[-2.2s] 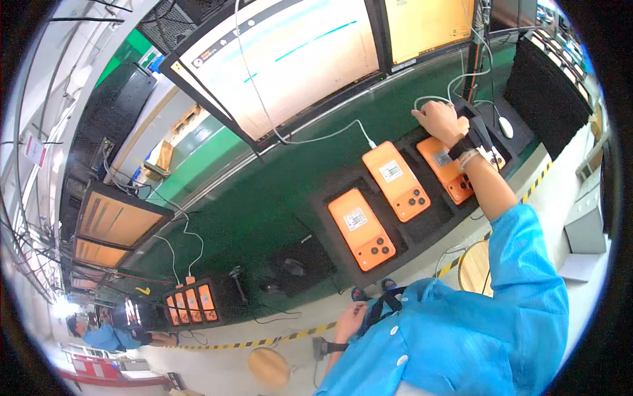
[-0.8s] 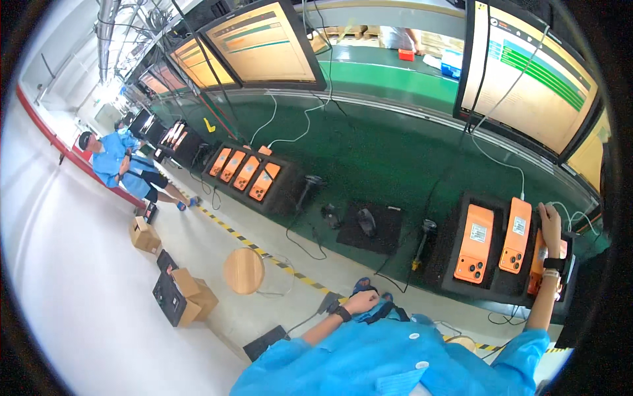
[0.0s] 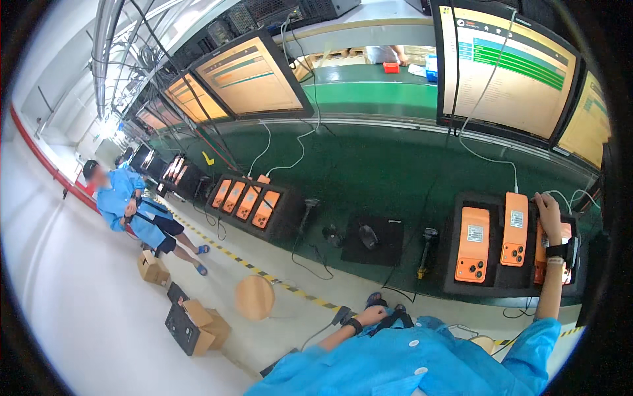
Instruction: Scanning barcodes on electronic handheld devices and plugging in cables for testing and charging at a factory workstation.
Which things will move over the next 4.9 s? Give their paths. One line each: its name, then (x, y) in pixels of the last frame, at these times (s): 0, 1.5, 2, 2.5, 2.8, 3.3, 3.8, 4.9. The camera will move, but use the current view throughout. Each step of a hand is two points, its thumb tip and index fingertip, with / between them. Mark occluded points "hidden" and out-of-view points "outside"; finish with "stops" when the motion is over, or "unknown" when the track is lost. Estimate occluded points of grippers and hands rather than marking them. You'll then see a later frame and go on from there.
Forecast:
orange smartphone with barcode label: (514, 230) (521, 233) (517, 247) stops
white USB cable: (480, 156) (496, 158) (508, 157) (464, 189) (471, 163) stops
black foam tray of orange phones: (245, 202) (245, 202) (245, 202) (245, 202) (245, 202) (246, 210) (243, 250) (508, 274)
orange smartphone with barcode label: (265, 209) (265, 209) (265, 209) (265, 209) (265, 209) (262, 221) (260, 266) (556, 290)
orange smartphone with barcode label: (222, 193) (222, 193) (222, 193) (222, 193) (222, 193) (222, 195) (216, 223) (466, 278)
left hand: (387, 315)/(385, 315) (386, 309)/(384, 310) (386, 310)/(386, 310) (347, 290)/(345, 292) (266, 232)/(274, 236) (253, 239)/(254, 240) (247, 294)/(249, 284) (399, 280)/(399, 253)
right hand: (539, 194)/(542, 202) (532, 185)/(529, 196) (539, 186)/(533, 191) (527, 198)/(529, 199) (539, 206)/(540, 196) (307, 300)/(305, 296) (276, 284)/(274, 273) (583, 267)/(574, 264)

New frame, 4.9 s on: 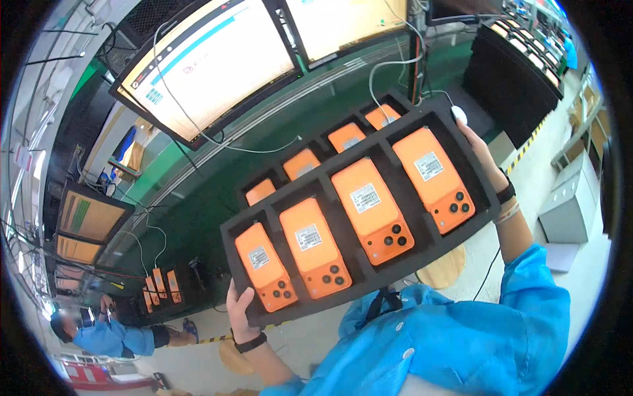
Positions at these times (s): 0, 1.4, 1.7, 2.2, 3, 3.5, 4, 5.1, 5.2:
black foam tray of orange phones: (341, 218) (358, 223) (379, 194) stops
orange smartphone with barcode label: (433, 178) (441, 159) (442, 131) stops
orange smartphone with barcode label: (265, 266) (290, 244) (303, 195) stops
white USB cable: (376, 69) (426, 71) (450, 73) stops
black barcode scanner: hidden hidden hidden (427, 145) (481, 83) (471, 85) (464, 143) (431, 127) (431, 127)
left hand: (250, 291)/(243, 268) (280, 255)/(267, 248) (320, 162)/(311, 149) (434, 134)/(414, 95) (436, 128)/(413, 94) (433, 125)/(412, 93) (429, 135)/(413, 109) (422, 131)/(410, 111) (422, 131)/(410, 112)
right hand: (456, 128)/(441, 136) (445, 106)/(448, 111) (432, 140)/(431, 135) (424, 155)/(424, 148) (490, 119)/(487, 122) (476, 116)/(477, 131) (457, 158)/(459, 161) (445, 134)/(445, 132) (460, 129)/(457, 124)

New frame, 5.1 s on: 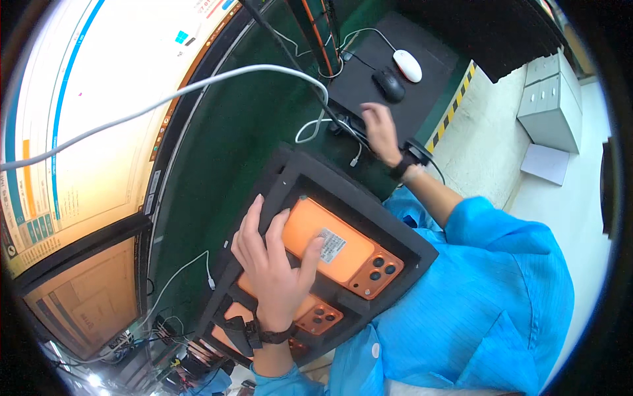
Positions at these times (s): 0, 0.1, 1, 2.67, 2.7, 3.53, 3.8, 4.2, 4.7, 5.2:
white USB cable: (170, 281) (170, 281) (170, 281) (170, 281) (170, 281) (183, 266) (153, 287) (178, 296) (172, 286) (169, 288)
orange smartphone with barcode label: (341, 247) (341, 247) (341, 247) (356, 255) (352, 249) (317, 243) stops
white USB cable: (312, 127) (312, 127) (284, 131) (292, 148) (284, 136) (273, 106) stops
black barcode scanner with yellow tape: hidden hidden hidden hidden hidden hidden hidden (230, 360) (225, 395) outside
left hand: (315, 238)/(283, 215) (314, 239)/(284, 214) (316, 236)/(286, 212) (198, 294)/(188, 279) (185, 293)/(178, 278) (264, 291)/(266, 286) (272, 282)/(274, 277) (253, 352)/(254, 351) (239, 381)/(253, 372) (227, 374)/(249, 370)
right hand: (367, 114)/(367, 107) (389, 119)/(382, 110) (344, 149)/(345, 155) (327, 269)/(285, 231) (319, 259)/(278, 217) (207, 259)/(217, 248) (217, 332)/(212, 323) (242, 330)/(222, 323) (234, 317)/(215, 317) (238, 328)/(214, 321)

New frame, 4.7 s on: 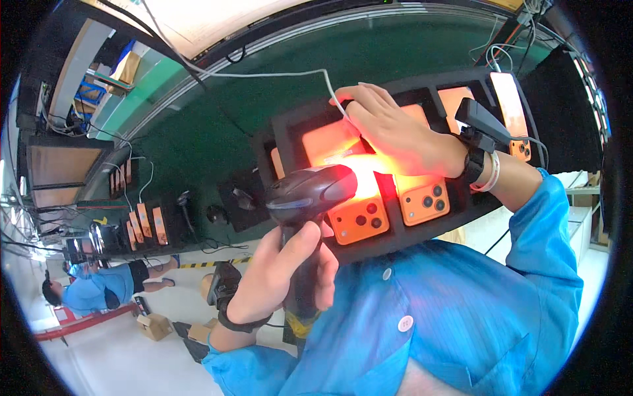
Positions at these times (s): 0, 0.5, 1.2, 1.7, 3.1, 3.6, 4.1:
white USB cable: (272, 75) (267, 73) (267, 73) (313, 48) (286, 57) (286, 57) hidden
orange smartphone with barcode label: (346, 181) (346, 181) (346, 181) (339, 189) (331, 149) stops
black barcode scanner with yellow tape: (309, 223) (302, 221) hidden hidden hidden (305, 180) (305, 180)
left hand: (313, 226)/(325, 233) (283, 209)/(321, 227) (307, 178)/(311, 174) (246, 215)/(245, 193) (272, 186)/(272, 170) (210, 273)/(216, 263) (173, 307)/(177, 299)
right hand: (361, 139)/(351, 115) (351, 156)/(351, 115) (343, 119)/(349, 119) (326, 96)/(323, 111) (347, 96)/(336, 63) (287, 331)/(282, 326) (165, 311)/(174, 312)

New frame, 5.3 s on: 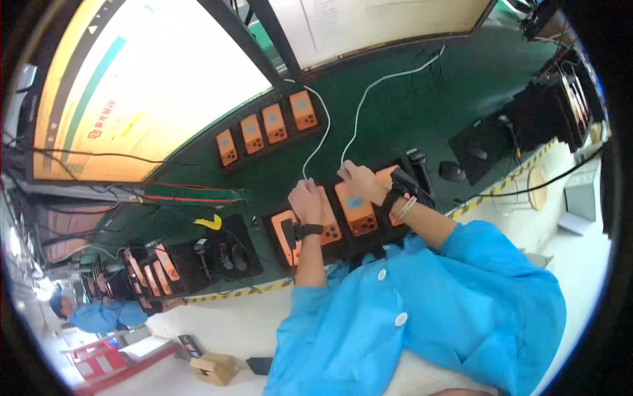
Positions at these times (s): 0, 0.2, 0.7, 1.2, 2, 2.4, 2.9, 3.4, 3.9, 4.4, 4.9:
white USB cable: (367, 91) (383, 77) (424, 86) (424, 86) (424, 86) (424, 86) (424, 86) (424, 86) (427, 84) (413, 84) (416, 97)
white USB cable: (327, 127) (321, 131) (343, 150) (272, 168) (289, 167) (302, 150) stops
black foam tray of orange phones: (267, 129) (267, 129) (298, 137) (293, 138) (336, 216) stops
orange smartphone with barcode label: (303, 110) (303, 110) (325, 125) (327, 124) (393, 192) (393, 192) (393, 192) (393, 192) (393, 192) (398, 196) (404, 199)
orange smartphone with barcode label: (226, 148) (226, 148) (232, 151) (240, 155) (280, 241) stops
black barcode scanner: (419, 165) (419, 165) (419, 165) (419, 165) (419, 165) (424, 169) (411, 194) (422, 167) (417, 172) stops
left hand: (315, 183)/(309, 186) (306, 183)/(304, 188) (319, 200)/(319, 199) (234, 216)/(242, 215) (265, 235)/(252, 227) (381, 188)/(368, 163) (380, 182)/(369, 154) (385, 190)/(371, 171) (389, 191)/(379, 171) (390, 186)/(379, 172) (401, 194)/(398, 188)
right hand: (342, 175)/(348, 172) (359, 144)/(367, 145) (332, 119)/(345, 117) (360, 164)/(364, 151) (434, 184)/(439, 170) (420, 174)/(425, 172) (408, 211)/(410, 214) (419, 180)/(423, 170) (401, 112)/(405, 98) (384, 110)/(386, 113) (407, 172)/(412, 170)

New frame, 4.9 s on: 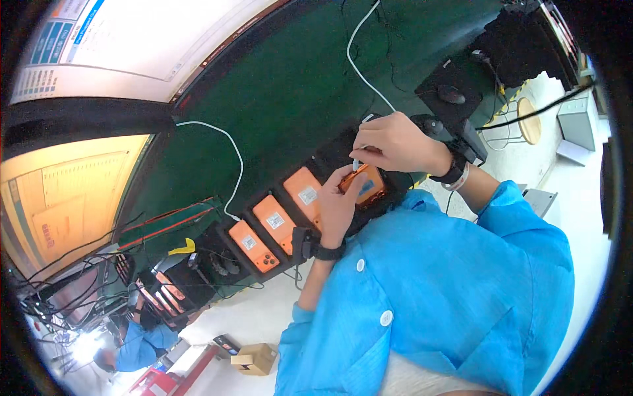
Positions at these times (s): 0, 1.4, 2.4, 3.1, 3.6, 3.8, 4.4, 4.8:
white USB cable: (238, 155) (238, 155) (238, 160) (244, 146) (243, 158) (226, 172) stops
orange smartphone with barcode label: (364, 185) (346, 162) stops
orange smartphone with barcode label: (253, 246) (253, 246) (253, 246) (253, 246) (254, 249) (243, 263) (249, 263) (248, 260)
black barcode scanner with white label: hidden hidden (240, 263) (235, 247) (247, 213) (244, 214) (251, 213) (251, 213)
left hand: (363, 176)/(359, 168) (275, 197)/(263, 189) (248, 269)/(248, 266) (246, 253)/(244, 252) (255, 219)/(251, 213) (254, 220)/(250, 219) (261, 219)/(254, 215) (258, 216)/(253, 212)
right hand: (360, 155)/(366, 151) (291, 198)/(283, 188) (261, 230)/(250, 220) (261, 228)/(253, 215) (248, 228)/(247, 220) (231, 236)/(233, 231) (233, 240)/(238, 234) (233, 240)/(238, 234)

